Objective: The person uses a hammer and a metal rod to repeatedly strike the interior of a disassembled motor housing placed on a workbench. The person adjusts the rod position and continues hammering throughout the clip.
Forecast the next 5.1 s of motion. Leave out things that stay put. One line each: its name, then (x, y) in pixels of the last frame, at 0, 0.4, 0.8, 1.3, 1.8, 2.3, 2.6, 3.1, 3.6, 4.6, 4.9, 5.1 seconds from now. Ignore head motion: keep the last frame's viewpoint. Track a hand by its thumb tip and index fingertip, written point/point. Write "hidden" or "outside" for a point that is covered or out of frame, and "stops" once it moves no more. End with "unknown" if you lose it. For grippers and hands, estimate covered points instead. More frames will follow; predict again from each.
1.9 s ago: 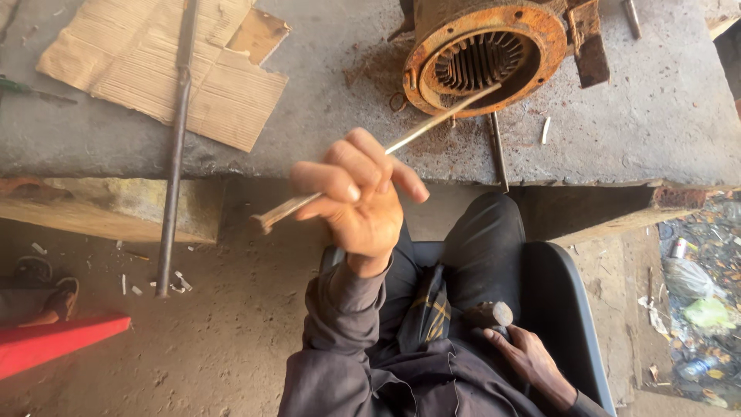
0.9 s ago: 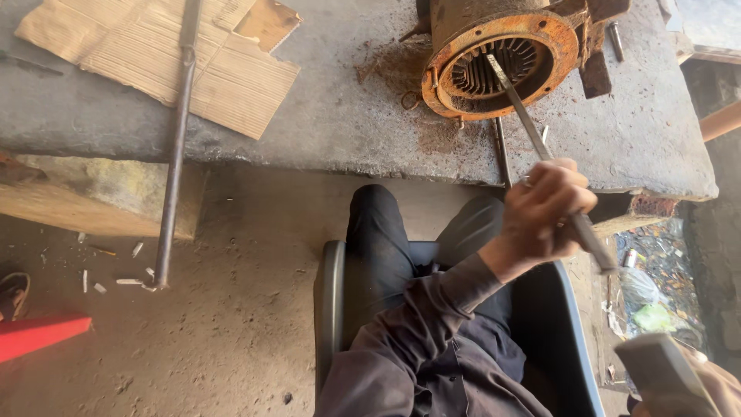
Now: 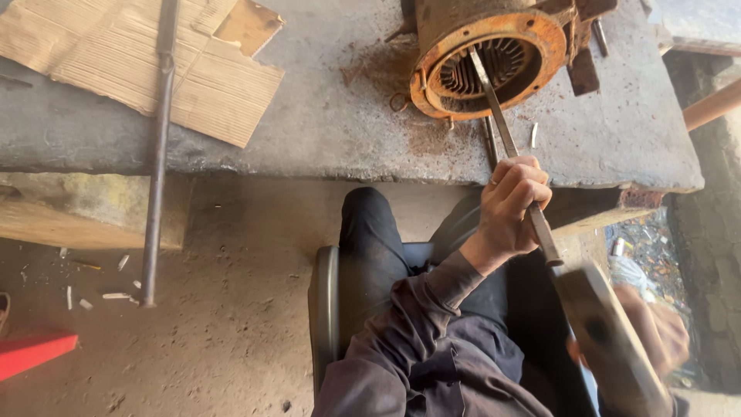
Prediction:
long flat metal chisel rod: (513, 154) (501, 150) (520, 132) (546, 97) (545, 118) (526, 115) (531, 115) (534, 112) (527, 106) (511, 162) (513, 170) (500, 162)
steel hammer with black handle: (608, 338) (585, 318) (632, 330) (664, 221) (674, 238) (685, 225) (672, 228) (678, 219) (671, 222) (498, 313) (476, 305) (478, 304)
left hand: (545, 192)/(539, 194) (521, 178)/(524, 189) (553, 167)/(550, 166) (592, 115)/(578, 123) (583, 147)/(578, 148) (560, 146)/(558, 135) (560, 141)/(554, 129) (553, 134)/(560, 135) (548, 134)/(547, 126) (544, 238)/(534, 216) (547, 242)/(534, 221) (524, 225)/(519, 213)
right hand: (558, 332)/(599, 305) (544, 321)/(585, 296) (568, 317)/(606, 292) (570, 291)/(599, 265) (593, 274)/(612, 251) (619, 260)/(627, 241) (646, 234)/(645, 221) (665, 227)/(654, 214) (662, 231)/(637, 229) (491, 318)/(494, 338) (459, 308)/(473, 331) (461, 306)/(478, 330)

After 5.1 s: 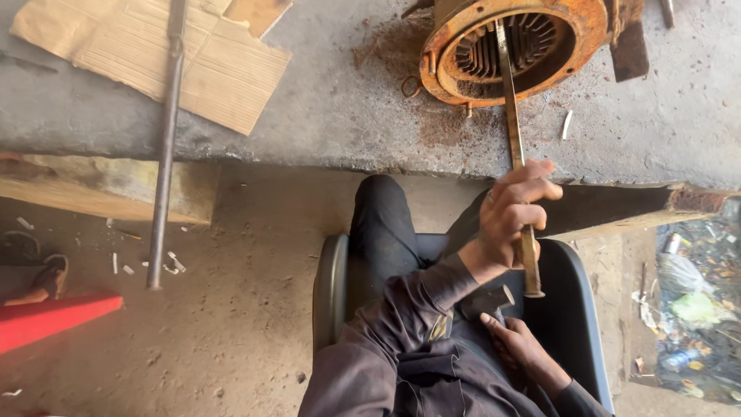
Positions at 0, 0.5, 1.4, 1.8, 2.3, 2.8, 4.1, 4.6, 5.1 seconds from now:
long flat metal chisel rod: (516, 158) (509, 154) (521, 135) (518, 119) (526, 103) (512, 156) (492, 271) (527, 242) (679, 266)
steel hammer with black handle: (492, 303) (505, 301) (605, 325) (613, 297) (596, 253) (621, 312) (639, 92) (616, 100) (616, 100)
left hand: (537, 232)/(536, 215) (527, 214)/(531, 213) (533, 163)/(543, 170) (530, 141)/(543, 147) (528, 135)/(542, 137) (529, 204)/(533, 211) (545, 382)/(535, 385) (596, 363)/(598, 361) (592, 402)/(601, 398)
right hand: (473, 304)/(491, 331) (494, 308)/(503, 333) (602, 308)/(632, 293) (572, 279)/(602, 271) (566, 273)/(600, 263) (586, 323)/(607, 289) (621, 97)/(651, 89) (567, 199)/(557, 200) (671, 266)/(652, 293)

